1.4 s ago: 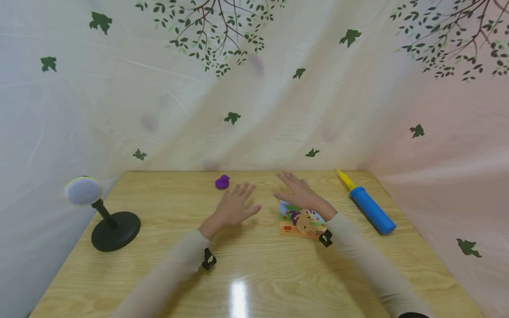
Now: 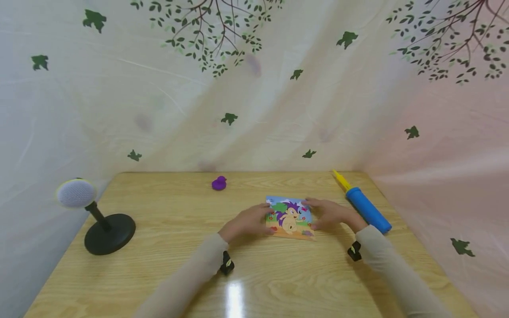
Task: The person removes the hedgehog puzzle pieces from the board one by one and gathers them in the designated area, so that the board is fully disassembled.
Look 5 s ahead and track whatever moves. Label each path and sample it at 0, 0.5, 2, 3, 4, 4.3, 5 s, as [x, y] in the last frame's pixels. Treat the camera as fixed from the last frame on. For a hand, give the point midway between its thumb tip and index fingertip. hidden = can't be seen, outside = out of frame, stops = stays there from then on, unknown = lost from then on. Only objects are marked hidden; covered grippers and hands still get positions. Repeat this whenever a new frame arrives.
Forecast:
hedgehog puzzle board: [290, 218] [261, 216] [220, 214] stops
light blue, purple and pink puzzle piece: [302, 206] [273, 205] [233, 201] stops
green and purple puzzle piece: [289, 206] [260, 205] [220, 202] stops
light blue and green puzzle piece: [276, 206] [247, 205] [206, 203] stops
left hand: [275, 221] [246, 220] [205, 214] [205, 214] [205, 213] [205, 213] [211, 215]
right hand: [306, 214] [278, 211] [238, 207] [233, 203] stops

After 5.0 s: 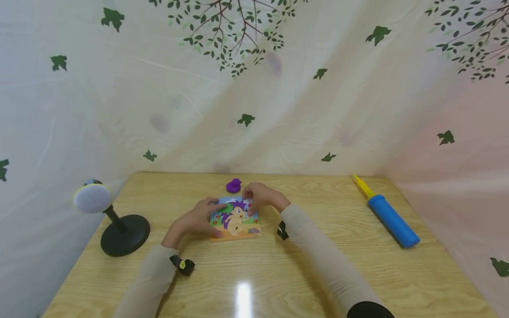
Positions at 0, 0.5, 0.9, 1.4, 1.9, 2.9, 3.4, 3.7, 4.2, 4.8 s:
light blue, purple and pink puzzle piece: [248, 207] [247, 206] [247, 207] [248, 206] [247, 205] [248, 203] [267, 196] [293, 194] [317, 198] [318, 198]
right hand: [245, 207] [245, 206] [245, 207] [247, 207] [246, 206] [247, 203] [268, 194] [294, 192] [318, 195] [321, 197]

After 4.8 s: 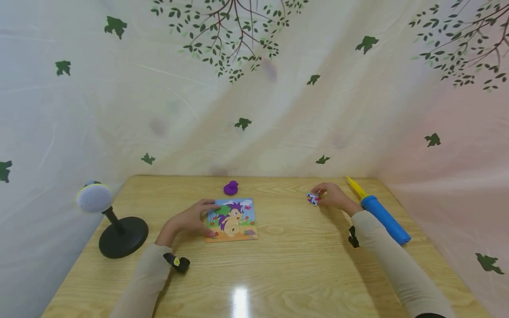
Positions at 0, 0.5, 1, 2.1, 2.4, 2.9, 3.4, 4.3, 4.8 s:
right hand: [315, 198] [314, 198] [314, 197] [241, 204] [235, 207] stops

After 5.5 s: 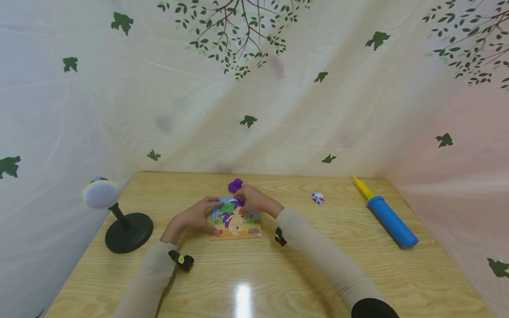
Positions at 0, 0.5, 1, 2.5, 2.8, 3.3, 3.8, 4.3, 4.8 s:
green and purple puzzle piece: [235, 204] [235, 204] [236, 205] [276, 201] [289, 201] [301, 200] stops
right hand: [237, 206] [237, 205] [237, 206] [280, 202] [292, 203] [303, 201] stops

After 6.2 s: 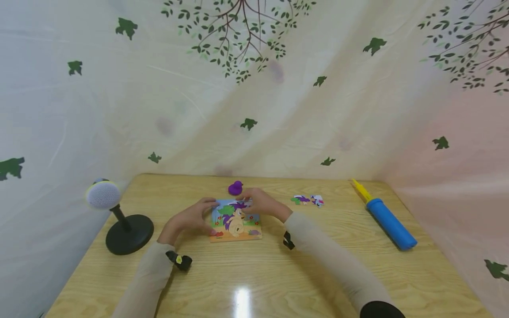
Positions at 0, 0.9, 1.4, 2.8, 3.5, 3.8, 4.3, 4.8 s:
light blue and green puzzle piece: [222, 208] [221, 207] [221, 208] [221, 208] [221, 208] [221, 208] [227, 207] [255, 204]
right hand: [240, 205] [225, 211] [224, 209] [224, 209] [223, 210] [224, 210] [234, 207] [257, 204]

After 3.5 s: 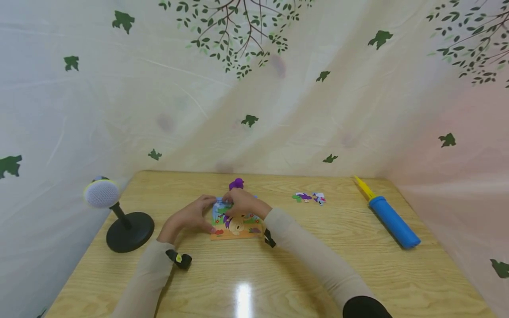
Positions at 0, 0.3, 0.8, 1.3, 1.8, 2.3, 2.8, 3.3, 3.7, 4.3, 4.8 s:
light blue and green puzzle piece: [221, 206] [222, 206] [228, 205] [256, 202] [280, 196] [286, 197] stops
right hand: [224, 208] [225, 208] [235, 205] [258, 202] [281, 195] [287, 197] [286, 198] [286, 198] [283, 198] [255, 211] [246, 220]

